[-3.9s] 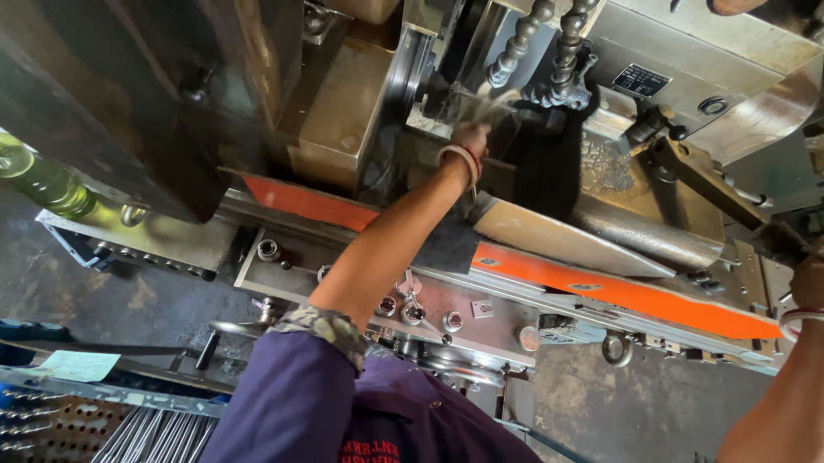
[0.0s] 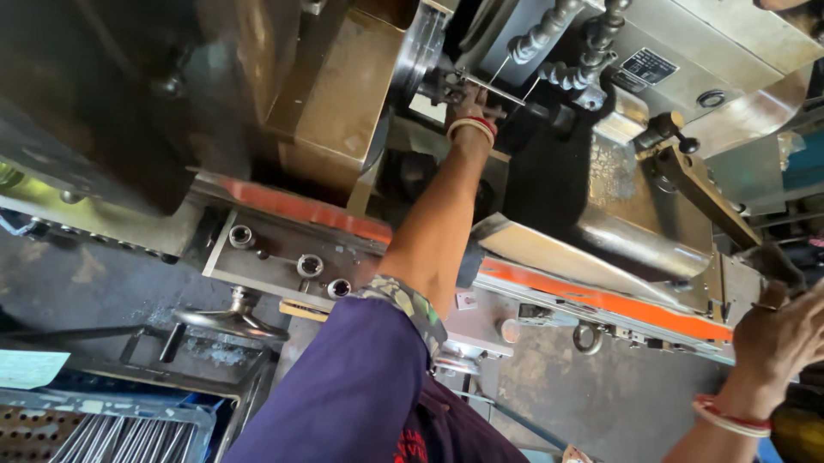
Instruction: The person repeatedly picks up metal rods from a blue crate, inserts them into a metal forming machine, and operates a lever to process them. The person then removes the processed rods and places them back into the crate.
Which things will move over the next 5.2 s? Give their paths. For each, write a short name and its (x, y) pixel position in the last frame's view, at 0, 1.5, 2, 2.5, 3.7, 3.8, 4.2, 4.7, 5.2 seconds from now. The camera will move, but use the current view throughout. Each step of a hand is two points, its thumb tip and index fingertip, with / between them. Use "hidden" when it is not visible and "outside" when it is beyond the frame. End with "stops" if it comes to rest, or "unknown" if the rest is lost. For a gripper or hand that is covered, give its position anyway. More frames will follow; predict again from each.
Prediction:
shiny steel rod: (494, 90) (133, 360) (88, 397) hidden hidden hidden hidden hidden hidden
shiny steel rod: hidden hidden hidden hidden (73, 433) (91, 435) (111, 445) outside outside
small metal rod clamp: (453, 85) hidden hidden hidden hidden hidden hidden hidden (123, 441)
left hand: (472, 73)/(471, 71) (81, 332)/(99, 343) (41, 381)/(78, 391) outside outside/(21, 462) outside/(17, 455) (39, 416)/(63, 407) (100, 428)/(126, 432) (135, 437)/(157, 443)
right hand: (780, 283)/(812, 285) (132, 335)/(152, 358) (123, 387)/(137, 386) (194, 410)/(183, 413) (117, 433)/(137, 428) (127, 431)/(149, 425) outside outside outside

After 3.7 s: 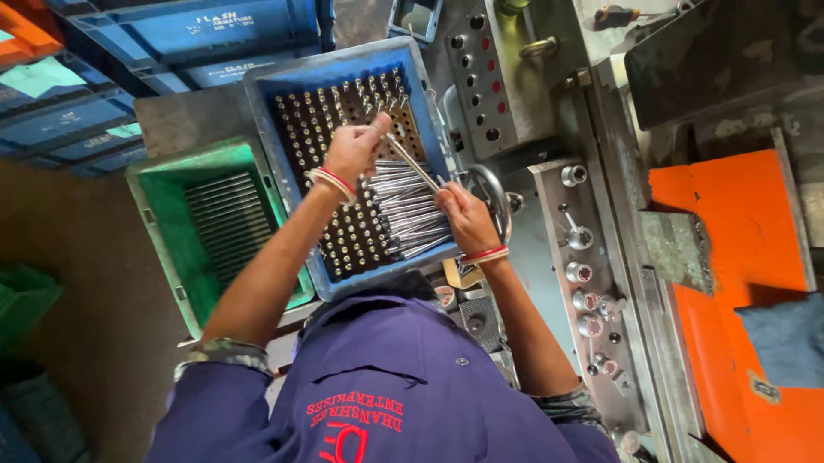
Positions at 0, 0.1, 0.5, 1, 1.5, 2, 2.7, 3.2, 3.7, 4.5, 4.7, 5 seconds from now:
shiny steel rod: (412, 163) (412, 175) (423, 194) (386, 232) (379, 244) hidden hidden (391, 202) stops
small metal rod clamp: hidden hidden hidden hidden (428, 200) (460, 198) (408, 206) (432, 228) (419, 218) stops
dirty multicoloured rag: hidden hidden hidden hidden hidden hidden hidden outside outside (500, 459) (509, 438) (510, 430)
left hand: (386, 114)/(385, 146) (382, 116)/(383, 140) (419, 137)/(427, 146) (448, 179)/(440, 196) (449, 205)/(439, 220) (488, 208)/(475, 216) (405, 218)/(415, 193) (436, 237)/(442, 224) (515, 422)/(523, 416) outside/(559, 459) (580, 439)/(564, 443) (587, 424)/(577, 443)
right hand: (441, 191)/(440, 201) (447, 197)/(448, 207) (432, 227)/(445, 223) (458, 234)/(461, 225) (444, 249)/(451, 241) (454, 253)/(466, 273) (608, 396)/(618, 391) outside outside (543, 439)/(552, 433) (546, 417)/(556, 413) (542, 433)/(558, 432)

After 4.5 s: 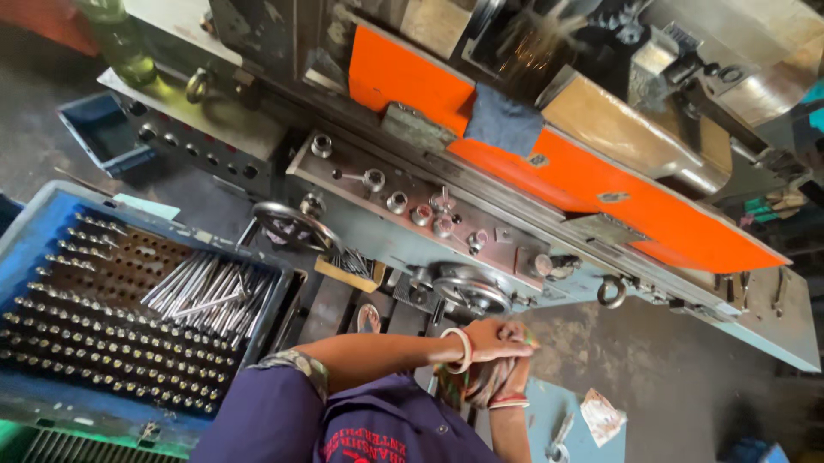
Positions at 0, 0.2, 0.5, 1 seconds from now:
dirty multicoloured rag: (484, 376) (475, 356) (468, 351) (467, 358)
left hand: (531, 350)/(517, 329) (509, 304)/(509, 315) (505, 289)/(515, 306) (503, 265)/(527, 267)
right hand: (494, 330)/(499, 318) (479, 315)/(485, 304) (484, 330)/(493, 316) (478, 322)/(489, 307)

